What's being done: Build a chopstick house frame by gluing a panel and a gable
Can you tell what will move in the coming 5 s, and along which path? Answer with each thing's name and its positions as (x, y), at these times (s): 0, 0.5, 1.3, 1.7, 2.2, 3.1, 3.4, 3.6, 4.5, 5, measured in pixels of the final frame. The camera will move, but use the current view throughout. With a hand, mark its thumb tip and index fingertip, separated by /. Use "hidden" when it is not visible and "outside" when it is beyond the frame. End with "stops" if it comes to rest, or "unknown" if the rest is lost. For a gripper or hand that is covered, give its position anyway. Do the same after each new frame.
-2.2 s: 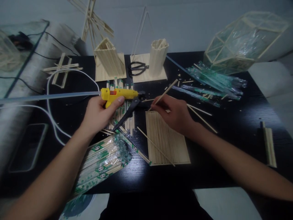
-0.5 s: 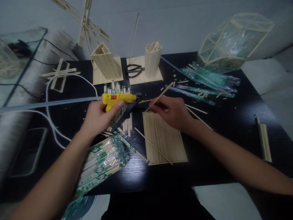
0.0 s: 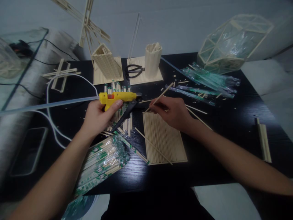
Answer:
right hand: (151, 106)/(151, 108) (151, 106)/(150, 108) (151, 106)/(151, 108) (151, 106)/(151, 108) (151, 106)/(150, 108) (151, 106)/(150, 108) (151, 106)/(151, 108) (151, 106)/(150, 107) (148, 110)/(147, 110) (145, 112)/(144, 113)

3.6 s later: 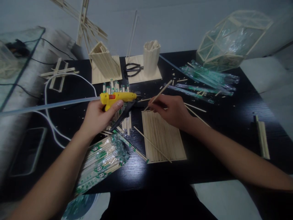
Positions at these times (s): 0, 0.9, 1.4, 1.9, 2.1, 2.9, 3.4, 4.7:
yellow hot glue gun: (117, 97) (117, 97) (117, 97) (118, 97) (118, 97) (118, 99) (121, 100) (122, 100)
wooden chopstick: (159, 95) (156, 96) (152, 98) stops
left hand: (121, 103)/(117, 110) (122, 103)/(118, 109) (122, 102)/(119, 108) (122, 103)/(117, 109) (122, 103)/(118, 108) (122, 103)/(119, 109) (125, 105)/(120, 111) (125, 106)/(124, 107)
right hand: (149, 105)/(149, 106) (146, 109)/(146, 108) (144, 111)/(143, 112) stops

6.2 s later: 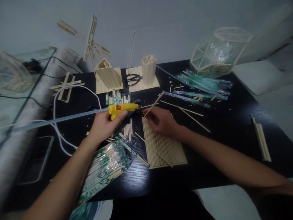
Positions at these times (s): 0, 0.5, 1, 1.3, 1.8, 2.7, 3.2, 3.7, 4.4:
yellow hot glue gun: (123, 108) (123, 108) (102, 109) (142, 126) (160, 119) (161, 118) (146, 133) (136, 120) (126, 108)
wooden chopstick: (154, 150) (152, 148) (178, 117) (197, 94) (207, 95) (210, 96) (203, 99) (188, 98) (168, 102)
left hand: (125, 113)/(122, 118) (125, 112)/(121, 119) (109, 114)/(108, 110) (147, 133)/(144, 132) (167, 123)/(158, 126) (168, 123)/(160, 125) (153, 137)/(152, 132) unknown
right hand: (149, 118)/(144, 115) (148, 148)/(150, 147) (165, 139)/(167, 140) (192, 97)/(192, 96) (198, 96)/(198, 98) (201, 97)/(197, 99) (192, 101)/(192, 103) (182, 104)/(181, 105) (168, 106)/(163, 106)

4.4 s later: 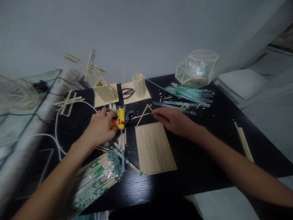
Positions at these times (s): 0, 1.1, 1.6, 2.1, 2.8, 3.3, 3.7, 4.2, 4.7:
yellow hot glue gun: (121, 119) hidden hidden hidden hidden (119, 111) hidden hidden hidden
wooden chopstick: hidden hidden hidden (180, 126) (161, 82) (148, 99) (150, 124) (148, 118) hidden
left hand: (116, 124)/(117, 115) (149, 108)/(148, 107) (148, 108)/(147, 107) (147, 107)/(146, 107) (148, 108)/(146, 108) (140, 102)/(141, 97) (148, 109)/(148, 108) (147, 110)/(149, 110) (147, 110)/(150, 110)
right hand: (155, 116)/(151, 116) (155, 117)/(151, 117) (154, 117)/(151, 117) (179, 123)/(178, 119) (159, 85)/(157, 89) (149, 108)/(149, 109) (150, 124)/(153, 129) (149, 120)/(153, 110) (149, 120)/(146, 113)

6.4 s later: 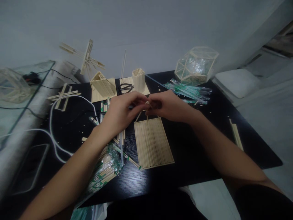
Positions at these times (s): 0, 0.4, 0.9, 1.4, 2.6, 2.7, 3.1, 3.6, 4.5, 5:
right hand: (147, 114)/(153, 111) (146, 114)/(152, 111) (148, 114)/(154, 111) (147, 114)/(157, 110) (149, 109)/(151, 110) stops

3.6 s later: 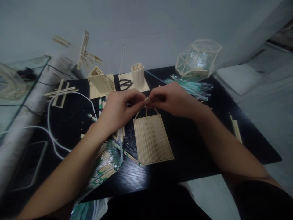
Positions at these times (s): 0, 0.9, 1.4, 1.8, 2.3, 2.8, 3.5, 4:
right hand: (149, 105)/(150, 106) (150, 104)/(151, 106) (149, 104)/(152, 106) (148, 105)/(152, 106) (149, 105)/(152, 106) (148, 105)/(147, 100) (148, 102)/(147, 101) (147, 100)/(144, 100)

